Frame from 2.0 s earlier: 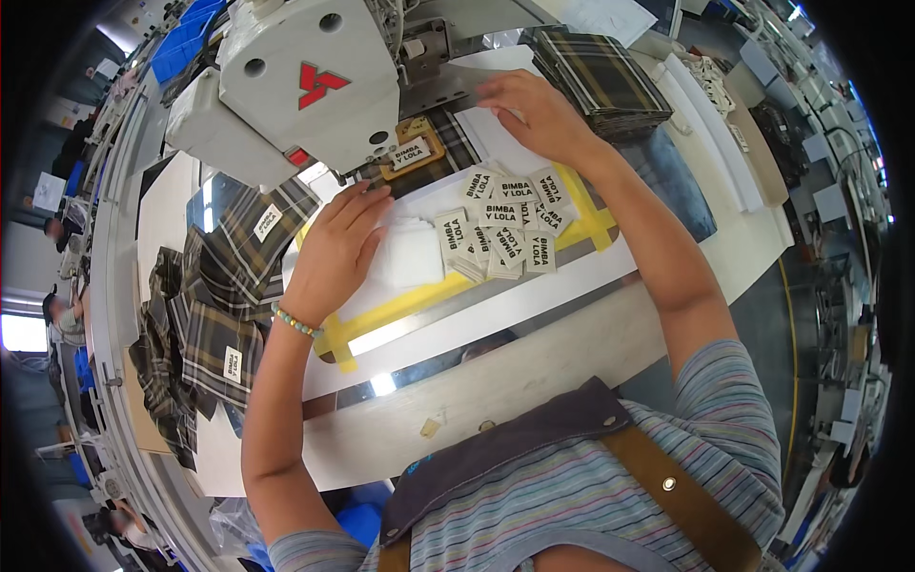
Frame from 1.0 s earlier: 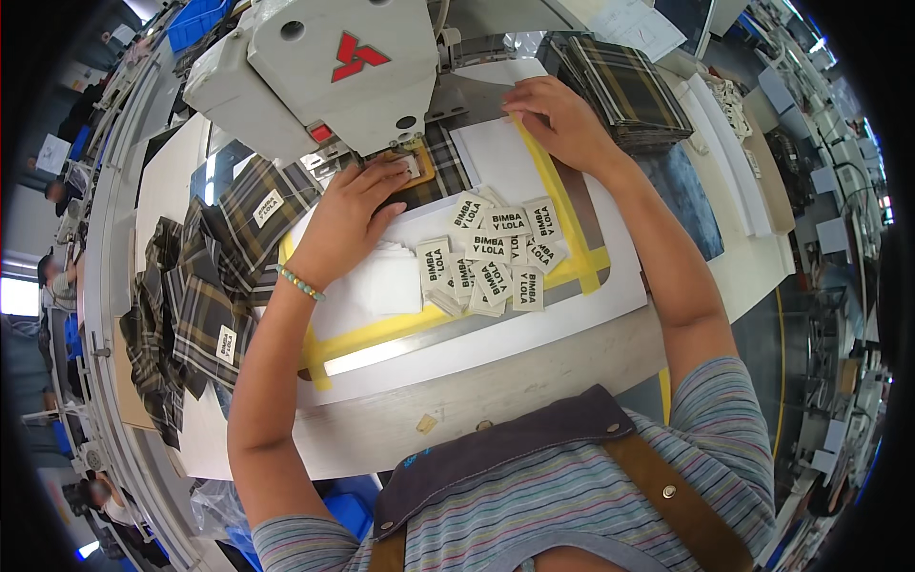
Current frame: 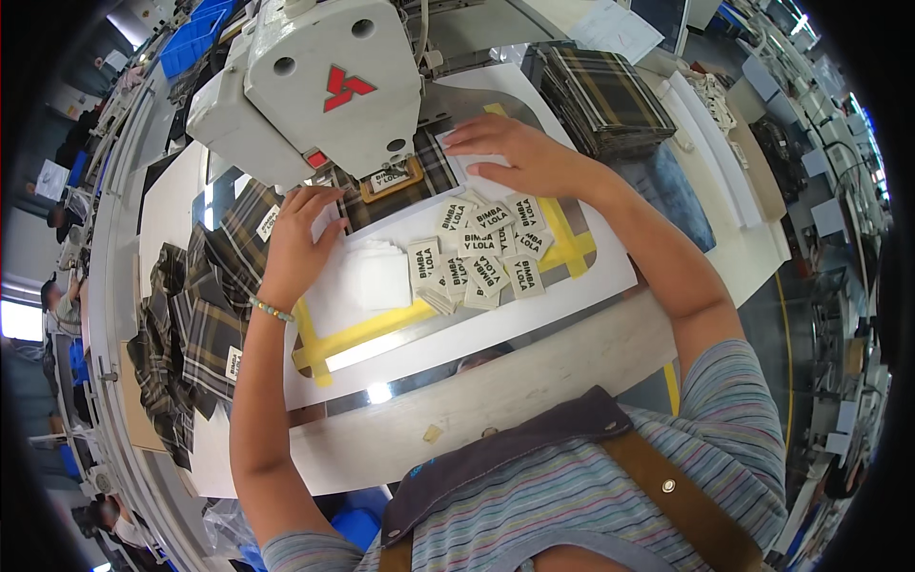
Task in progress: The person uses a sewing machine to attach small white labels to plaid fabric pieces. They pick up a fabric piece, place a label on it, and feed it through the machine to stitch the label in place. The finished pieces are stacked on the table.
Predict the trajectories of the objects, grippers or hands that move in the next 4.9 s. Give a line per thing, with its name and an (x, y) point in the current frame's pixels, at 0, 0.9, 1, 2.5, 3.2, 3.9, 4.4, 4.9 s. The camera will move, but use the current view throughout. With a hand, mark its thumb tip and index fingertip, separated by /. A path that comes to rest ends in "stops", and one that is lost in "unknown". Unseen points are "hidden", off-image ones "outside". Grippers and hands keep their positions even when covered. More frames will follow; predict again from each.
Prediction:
plaid fabric piece with label: (390, 180) (417, 172) (418, 172) (286, 233) (278, 231) stops
white backing sheet: hidden hidden hidden hidden (408, 232) (429, 173) stops
left hand: (337, 223)/(340, 196) (381, 207)/(363, 188) (382, 212)/(363, 191) (299, 248)/(287, 216) (396, 249)/(391, 232) (440, 255)/(432, 210) (454, 250)/(437, 198) (441, 246)/(421, 197)
right hand: (475, 172)/(448, 153) (470, 198)/(481, 174) (469, 198)/(481, 173) (425, 265)/(431, 243) (421, 221)/(428, 221) (450, 147)/(450, 151) (450, 150)/(439, 136) (479, 150)/(462, 137)

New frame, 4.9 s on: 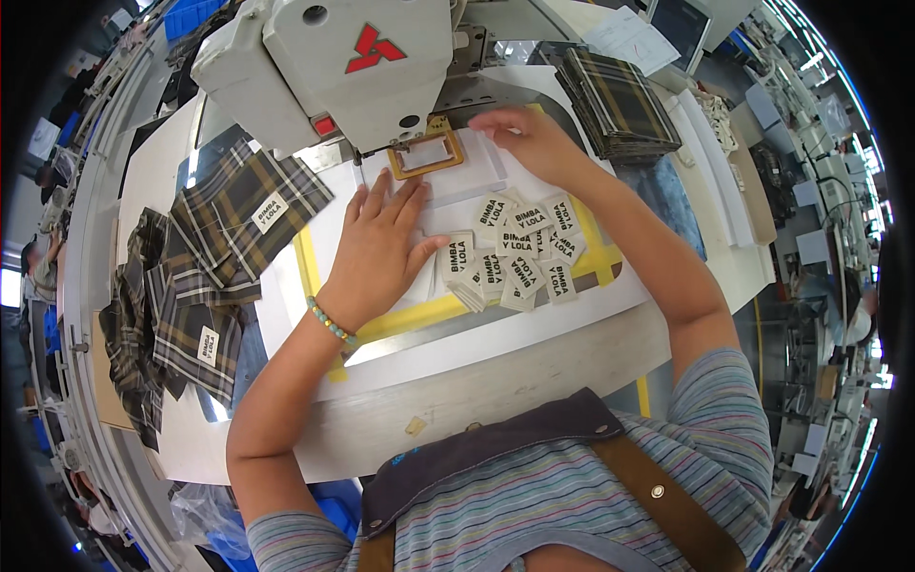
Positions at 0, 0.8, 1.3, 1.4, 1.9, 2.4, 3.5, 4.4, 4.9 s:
plaid fabric piece: (622, 97) (622, 97) (622, 97) (622, 97) (622, 97) (622, 97) (626, 94) (614, 79) (534, 135)
left hand: (440, 238)/(424, 185) (454, 243)/(428, 179) (454, 245)/(425, 177) (452, 243)/(425, 176) (457, 237)/(428, 171) (428, 296)/(417, 203) (506, 278)/(528, 222) (508, 220)/(531, 183) (485, 175)/(495, 164)
right hand: (487, 144)/(471, 128) (455, 229)/(446, 184) (454, 230)/(445, 186) (454, 230)/(446, 185) (453, 231)/(444, 185) (596, 142)/(594, 115) (620, 129)/(616, 119) (610, 100)/(606, 95) (544, 185)/(542, 174)

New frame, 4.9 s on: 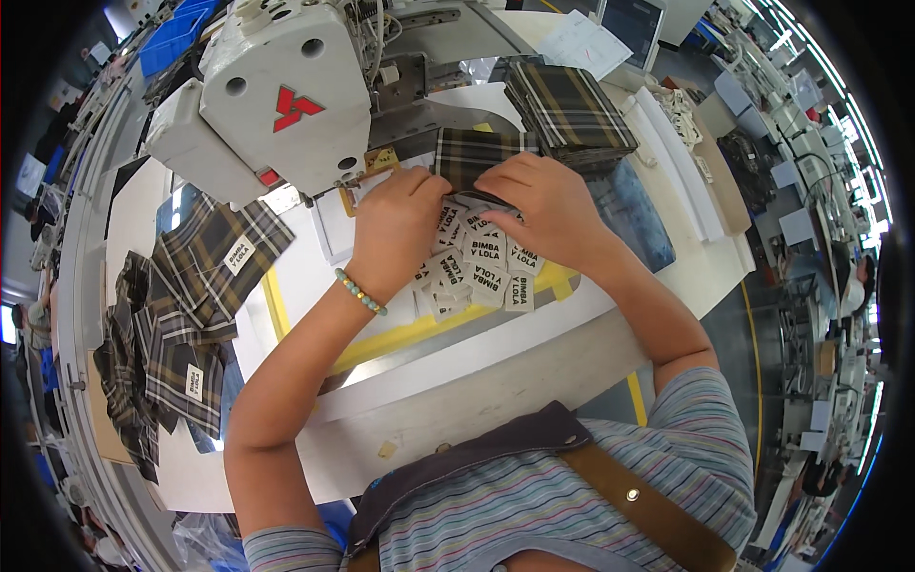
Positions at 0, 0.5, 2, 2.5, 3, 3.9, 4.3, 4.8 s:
plaid fabric piece: (479, 157) (431, 156) (378, 192) (378, 193) (375, 194) (375, 193) (374, 194) (372, 204)
left hand: (434, 202)/(443, 191) (387, 234)/(400, 222) (313, 277)/(335, 239) (312, 281)/(337, 246) (306, 281)/(323, 260) (317, 289)/(337, 248) (322, 288)/(340, 248) (314, 284)/(334, 249)
right hand: (492, 206)/(489, 195) (482, 184)/(472, 176) (461, 214)/(439, 196) (467, 234)/(445, 216) (468, 232)/(443, 198) (470, 232)/(446, 206) (470, 234)/(447, 207) (476, 200)/(471, 182)

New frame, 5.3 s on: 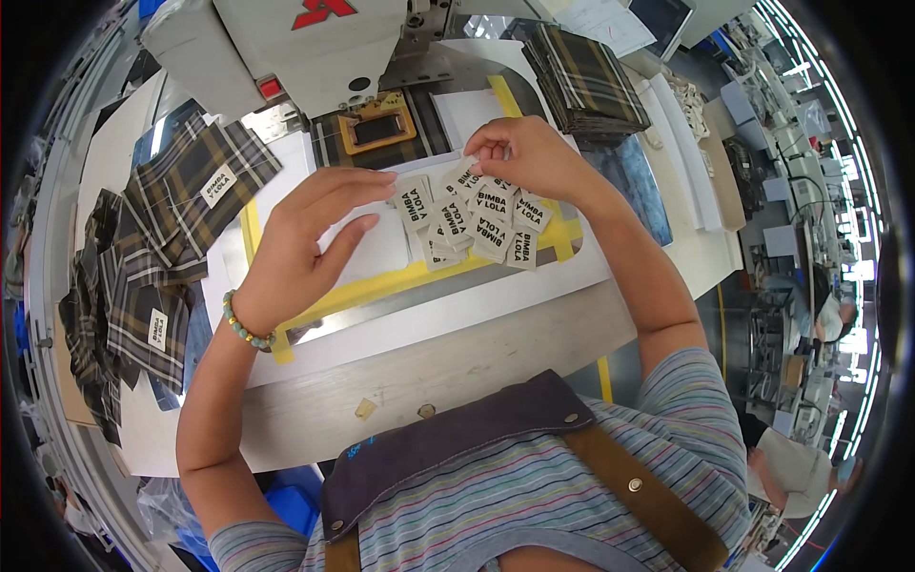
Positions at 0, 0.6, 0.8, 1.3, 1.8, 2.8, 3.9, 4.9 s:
plaid fabric piece: (379, 134) (379, 134) (379, 134) (379, 134) (379, 134) (379, 134) (379, 134) (388, 114)
white BIMBA Y LOLA label: (466, 176) (422, 166) (414, 172) (373, 126) (380, 128) (369, 130) (371, 133) (378, 116)
left hand: (362, 221)/(386, 189) (418, 185)/(415, 165) (377, 190)/(377, 171) (355, 181)/(364, 156) (360, 180)/(371, 142) (358, 180)/(359, 142) (341, 195)/(340, 153) (323, 181)/(328, 149)
right hand: (480, 166)/(478, 154) (441, 160)/(435, 154) (433, 165)/(428, 159) (385, 118)/(386, 115) (386, 120)/(385, 112) (410, 141)/(385, 136) (402, 145)/(377, 142) (443, 118)/(429, 105)

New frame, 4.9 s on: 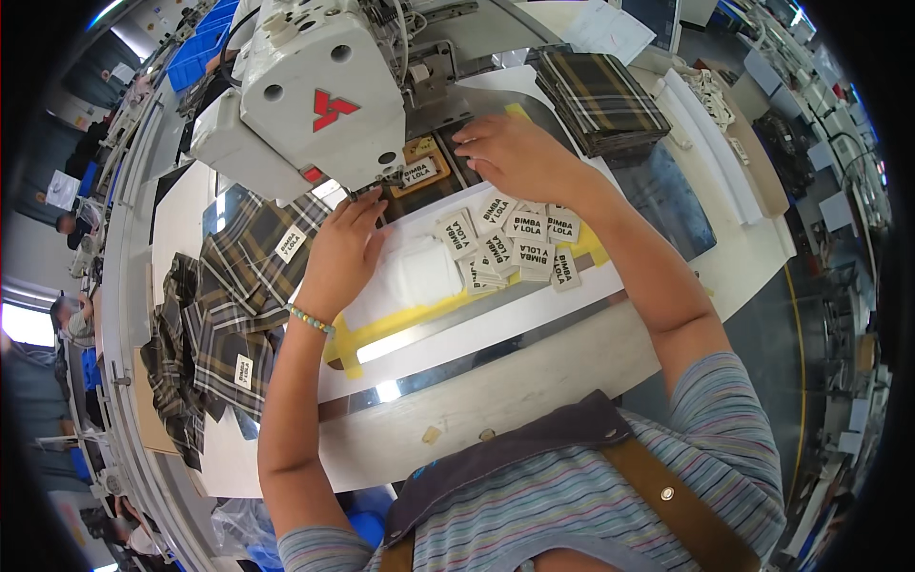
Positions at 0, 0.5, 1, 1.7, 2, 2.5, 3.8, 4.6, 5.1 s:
plaid fabric piece: (420, 174) (419, 178) (419, 179) (407, 179) (405, 177) (403, 185) (329, 218) (287, 244) (287, 244)
white BIMBA Y LOLA label: (419, 172) (414, 177) (413, 184) (404, 180) (402, 177) (397, 184) (335, 225) (290, 250) (290, 250)
white backing sheet: hidden hidden hidden hidden hidden hidden hidden (401, 244) (411, 217)
left hand: (382, 234)/(381, 206) (398, 226)/(409, 202) (406, 220)/(414, 192) (393, 218)/(405, 193) (388, 208)/(400, 185) (357, 223)/(348, 202) (298, 261)/(293, 259) (398, 227)/(410, 214) (410, 228)/(408, 217)
right hand: (476, 164)/(462, 154) (472, 159)/(462, 155) (480, 163)/(471, 155) (479, 161)/(474, 161) (481, 170)/(474, 165) (482, 165)/(476, 158) (457, 206)/(449, 193) (419, 277)/(419, 262) (423, 213)/(430, 211)

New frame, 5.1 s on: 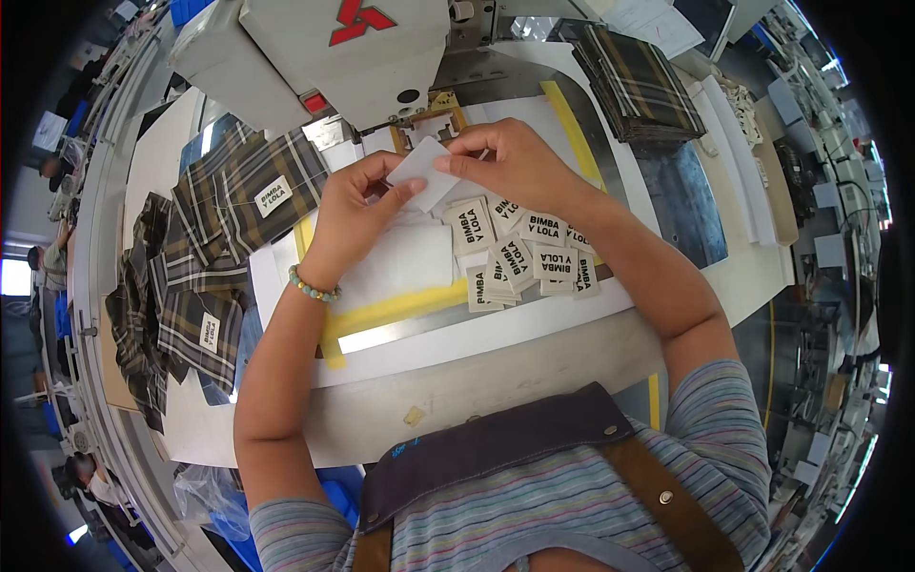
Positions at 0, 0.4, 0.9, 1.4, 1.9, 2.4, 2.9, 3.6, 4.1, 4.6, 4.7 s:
plaid fabric piece: (648, 80) (648, 80) (648, 80) (648, 80) (648, 80) (648, 80) (635, 67) (629, 57) (518, 103) (486, 111) (484, 109)
white backing sheet: (425, 173) (452, 168) (442, 140) (435, 136) (433, 135) (433, 136) (432, 135) (432, 135) (432, 135) hidden hidden
left hand: (419, 185)/(417, 172) (427, 202)/(429, 176) (443, 212)/(442, 175) (444, 215)/(432, 168) (457, 219)/(432, 158) (461, 218)/(433, 150) (456, 219)/(431, 158) (464, 224)/(475, 174) (480, 171)/(491, 155) (453, 167)/(457, 158) (448, 167)/(451, 157)
right hand: (437, 170)/(443, 168) (475, 154)/(481, 151) (477, 131)/(473, 128) (478, 186)/(467, 150) (457, 199)/(454, 146) (454, 196)/(452, 148) (634, 125)/(630, 107) (648, 89)/(645, 84) (516, 172)/(514, 166) (551, 164)/(547, 155) (548, 161)/(543, 153)

